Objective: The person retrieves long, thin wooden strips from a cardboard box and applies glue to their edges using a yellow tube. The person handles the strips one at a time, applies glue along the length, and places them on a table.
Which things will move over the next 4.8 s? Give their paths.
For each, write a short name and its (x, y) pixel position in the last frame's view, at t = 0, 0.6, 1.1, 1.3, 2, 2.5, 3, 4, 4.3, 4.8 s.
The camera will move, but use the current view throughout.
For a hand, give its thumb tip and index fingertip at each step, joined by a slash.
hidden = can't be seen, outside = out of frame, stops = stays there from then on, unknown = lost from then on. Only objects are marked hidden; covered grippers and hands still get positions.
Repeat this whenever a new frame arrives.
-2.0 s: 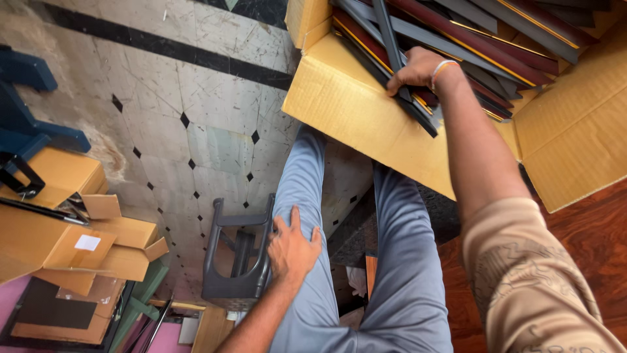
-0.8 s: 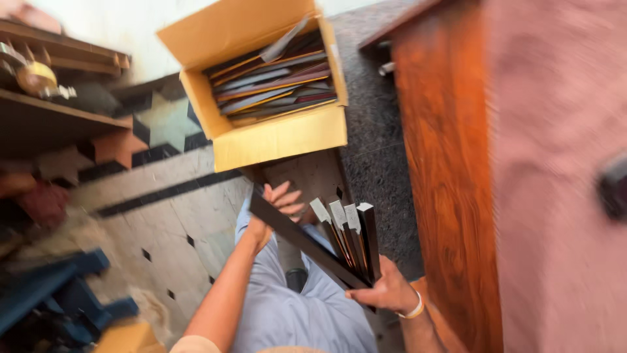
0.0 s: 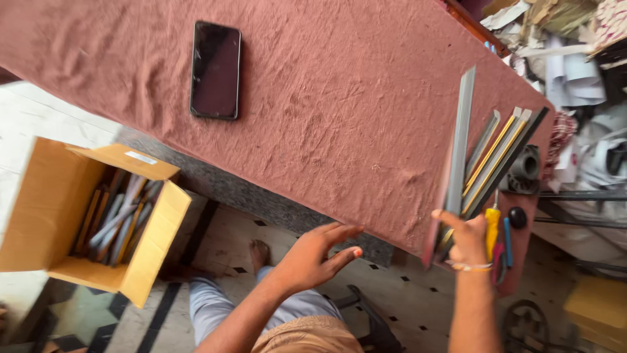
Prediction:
bundle of short frame strips: (478, 169) (454, 174) (466, 182) (461, 179) (383, 107) (330, 149) stops
bundle of long frame strips: hidden hidden hidden hidden hidden hidden (128, 192) (138, 211) (156, 240) (107, 150)
left hand: (359, 253)/(360, 229) (195, 326)/(182, 323) (175, 322)/(169, 326) (178, 311)/(177, 313) (162, 322)/(160, 322) (195, 323)/(188, 319) (212, 315)/(198, 315) (215, 314)/(205, 314) (209, 311)/(200, 310) (155, 336)/(151, 337)
right hand: (437, 213)/(447, 198) (420, 185)/(462, 171) (440, 185)/(482, 177) (438, 183)/(473, 177) (365, 147)/(387, 113) (182, 227)/(171, 212) (154, 173)/(116, 151) (178, 208)/(168, 193) (187, 252)/(187, 248) (174, 264)/(168, 238)

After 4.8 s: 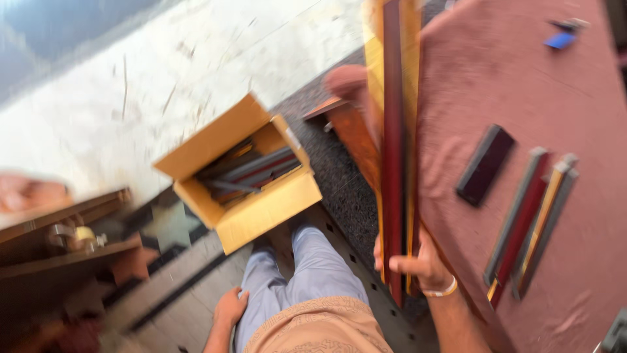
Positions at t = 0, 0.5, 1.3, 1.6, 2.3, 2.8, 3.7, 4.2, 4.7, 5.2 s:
bundle of long frame strips: (395, 142) (503, 99) (572, 131) stops
maroon strip with gold edge: hidden (566, 236) (566, 236) (566, 236) (578, 211) outside outside outside outside outside
left hand: (250, 286)/(242, 283) (248, 256)/(239, 248) (302, 238)/(297, 222) (364, 269)/(353, 268) (524, 215)/(545, 217) outside outside outside outside outside
right hand: (391, 264)/(381, 235) (431, 138)/(493, 115) (556, 351)/(555, 346) outside outside outside outside outside outside outside

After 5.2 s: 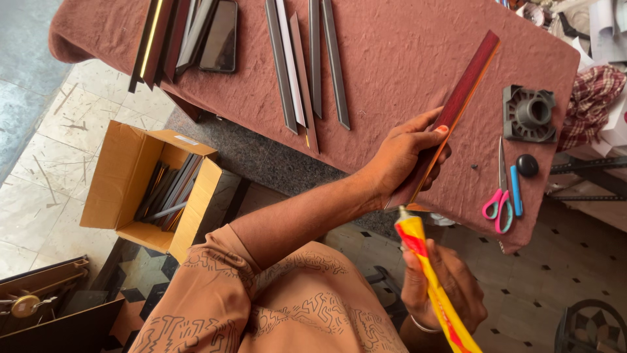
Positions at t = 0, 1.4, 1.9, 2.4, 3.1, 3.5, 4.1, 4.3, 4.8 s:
yellow and red glue tube: (436, 289) (410, 287) (419, 288) (425, 285) (514, 262) (551, 311) (486, 283) (479, 282) (488, 289)
maroon strip with gold edge: (444, 122) (434, 128) (434, 127) (432, 128) (432, 131) (385, 161) (378, 151) stops
left hand: (442, 132)/(446, 110) (439, 135)/(442, 115) (438, 135)/(442, 115) (435, 135)/(440, 115) (397, 167)/(394, 138) (367, 182)/(406, 156) (365, 188)/(401, 174) stops
right hand: (410, 249)/(430, 240) (397, 254)/(416, 244) (400, 253)/(422, 243) (406, 250)/(426, 242) (520, 264)/(498, 252) (515, 286)/(513, 276) (452, 260)/(472, 252) (452, 262)/(473, 255) (463, 269)/(479, 263)

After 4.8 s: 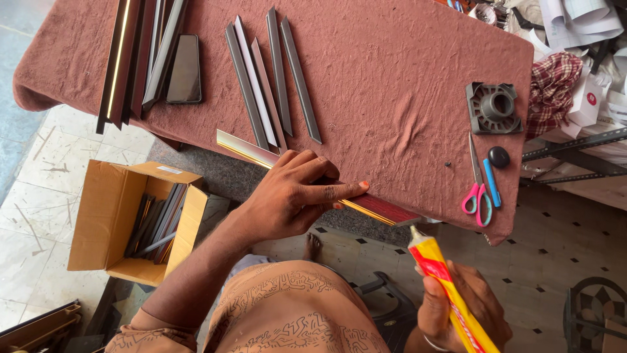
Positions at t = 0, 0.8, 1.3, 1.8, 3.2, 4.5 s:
yellow and red glue tube: (452, 296) (449, 294) (440, 297) (436, 299) (518, 282) (544, 294)
maroon strip with gold edge: (317, 179) (313, 180) (313, 181) (312, 181) (334, 154) (421, 155)
maroon strip with gold edge: (301, 80) (301, 80) (301, 80) (301, 80) (301, 80) (314, 77)
left hand: (337, 206)/(367, 188) (333, 210)/(365, 192) (333, 211)/(365, 194) (331, 210)/(363, 193) (328, 172)/(345, 125) (312, 104)/(313, 99)
right hand: (437, 275)/(453, 267) (432, 273)/(443, 266) (425, 276)/(439, 268) (420, 278)/(438, 267) (517, 274)/(501, 260) (551, 294)/(528, 283)

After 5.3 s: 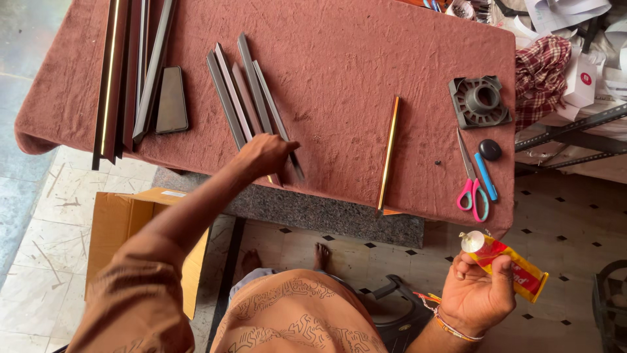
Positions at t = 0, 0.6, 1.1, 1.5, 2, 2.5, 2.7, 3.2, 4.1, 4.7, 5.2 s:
yellow and red glue tube: (505, 267) (438, 280) (353, 288) (351, 286) (355, 286) (357, 285) (354, 285) (355, 285) (353, 289) (354, 289) (459, 264)
maroon strip with gold edge: (278, 121) (342, 120) (348, 121) (347, 123) (351, 126) (351, 127) (350, 126) (351, 129) (349, 130) (349, 131) (344, 110)
left hand: (285, 151)/(296, 146) (337, 141)/(357, 134) (342, 125)/(352, 98) (344, 126)/(353, 97) (348, 128)/(356, 99) (349, 128)/(357, 102) (349, 128)/(357, 102) (350, 130)/(358, 104) (348, 132)/(356, 106) (349, 132)/(356, 108) (335, 172)/(342, 134)
right hand: (513, 262)/(492, 256) (404, 266)/(406, 248) (333, 260)/(346, 250) (335, 259)/(348, 250) (338, 262)/(351, 251) (340, 262)/(351, 252) (339, 263)/(349, 250) (338, 263)/(348, 252) (341, 264)/(352, 254) (336, 266)/(345, 255) (450, 260)/(441, 247)

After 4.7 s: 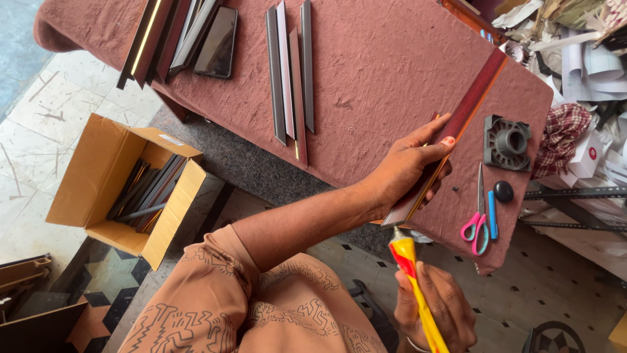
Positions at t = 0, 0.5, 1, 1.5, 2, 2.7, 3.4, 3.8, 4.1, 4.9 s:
yellow and red glue tube: (417, 296) (508, 296) (539, 319) (487, 315) (490, 313) (478, 311) (477, 314) (490, 315) (487, 316) (529, 330)
maroon strip with gold edge: (446, 137) (444, 115) (391, 186) (369, 176) (368, 178) (367, 178) (367, 180) (365, 180) (365, 181) (380, 142)
left hand: (451, 140)/(451, 115) (408, 172)/(422, 137) (379, 191)/(428, 167) (385, 215)/(412, 174) (383, 217)/(411, 179) (382, 218)/(412, 181) (383, 217)/(412, 181) (381, 220)/(410, 182) (380, 221)/(409, 183) (384, 155)/(380, 143)
right hand: (396, 267)/(418, 261) (502, 290)/(490, 275) (524, 301)/(519, 290) (472, 290)/(491, 286) (466, 287)/(470, 291) (461, 293)/(461, 289) (459, 296)/(462, 293) (480, 288)/(497, 283) (479, 290)/(497, 285) (504, 296)/(518, 296)

